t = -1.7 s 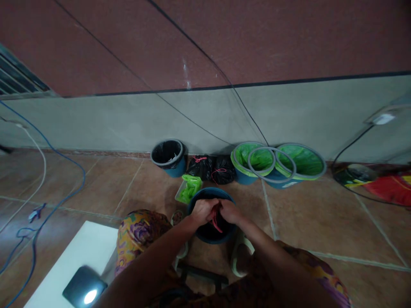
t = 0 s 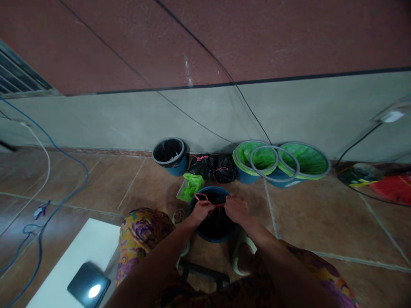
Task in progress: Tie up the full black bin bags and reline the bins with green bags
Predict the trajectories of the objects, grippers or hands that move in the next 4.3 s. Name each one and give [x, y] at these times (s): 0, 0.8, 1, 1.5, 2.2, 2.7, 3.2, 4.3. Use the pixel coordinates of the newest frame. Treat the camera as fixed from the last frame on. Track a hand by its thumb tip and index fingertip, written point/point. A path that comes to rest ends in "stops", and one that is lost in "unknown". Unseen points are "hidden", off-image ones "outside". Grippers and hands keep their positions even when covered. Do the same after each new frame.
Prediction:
left hand: [216, 207]/[214, 210] [213, 202]/[210, 207] [216, 199]/[214, 205] [224, 207]/[222, 210] [221, 207]/[219, 208] [224, 207]/[218, 206] [221, 212]/[219, 209] [217, 205]/[221, 203]

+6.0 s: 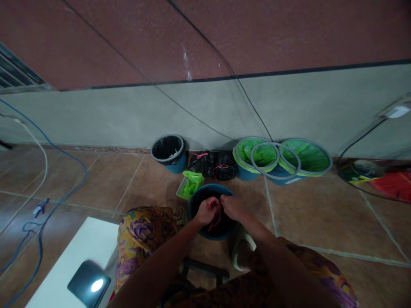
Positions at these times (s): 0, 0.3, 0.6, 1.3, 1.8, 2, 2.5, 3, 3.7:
left hand: [218, 208]/[219, 207] [217, 207]/[217, 206] [218, 207]/[218, 206] [211, 212]/[213, 211] [218, 208]/[219, 209] [217, 209]/[219, 212] [218, 210]/[218, 215] [208, 207]/[210, 203] [210, 215]/[210, 212]
right hand: [223, 203]/[221, 205] [223, 200]/[220, 204] [223, 203]/[221, 204] [229, 203]/[225, 201] [220, 207]/[217, 209] [221, 206]/[217, 208] [221, 204]/[218, 206] [222, 215]/[219, 201] [218, 213]/[213, 213]

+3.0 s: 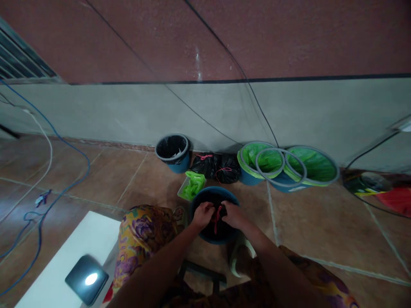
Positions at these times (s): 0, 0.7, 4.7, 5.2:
black bin bag with red drawstring: [216, 222] [215, 217] [219, 210] [222, 208]
left hand: [210, 209]/[212, 205] [211, 217]/[211, 214] [218, 211]/[219, 203] [220, 218]/[210, 194]
right hand: [224, 219]/[221, 204] [220, 217]/[214, 216] [226, 206]/[223, 198] unknown

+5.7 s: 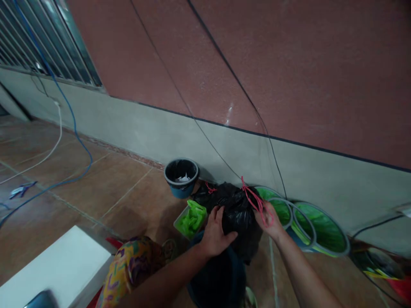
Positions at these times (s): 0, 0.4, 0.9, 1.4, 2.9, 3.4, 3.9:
black bin bag with red drawstring: [238, 219] [230, 195] [227, 191] stops
left hand: [235, 235]/[223, 207] [230, 208]/[219, 190] [226, 202]/[219, 186] [225, 206]/[224, 193] unknown
right hand: [249, 203]/[251, 208] [236, 181]/[233, 180] [232, 185]/[234, 176] [228, 194]/[227, 189] [227, 221]/[226, 216] [209, 216]/[208, 219] [203, 211]/[205, 211]

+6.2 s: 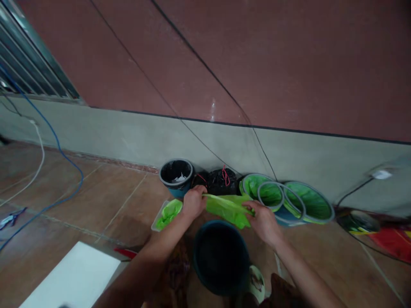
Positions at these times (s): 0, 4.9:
green bin bag: [229, 209] [219, 257]
left hand: [203, 198]/[206, 195] [174, 203]/[179, 209]

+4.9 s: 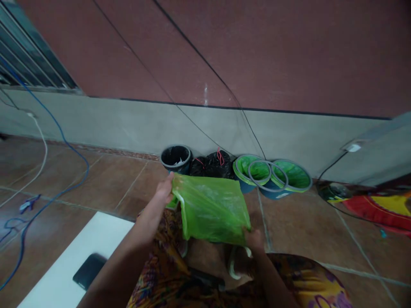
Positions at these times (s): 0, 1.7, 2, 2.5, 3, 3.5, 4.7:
green bin bag: [212, 209] [220, 204] [227, 199] [240, 197] [235, 189] [227, 190] [259, 202]
left hand: [175, 172]/[179, 178] [189, 192]/[182, 181] [191, 204]/[188, 184] [185, 188]/[185, 192] [214, 189]/[212, 199] [209, 201]/[216, 196] [203, 189]/[203, 190]

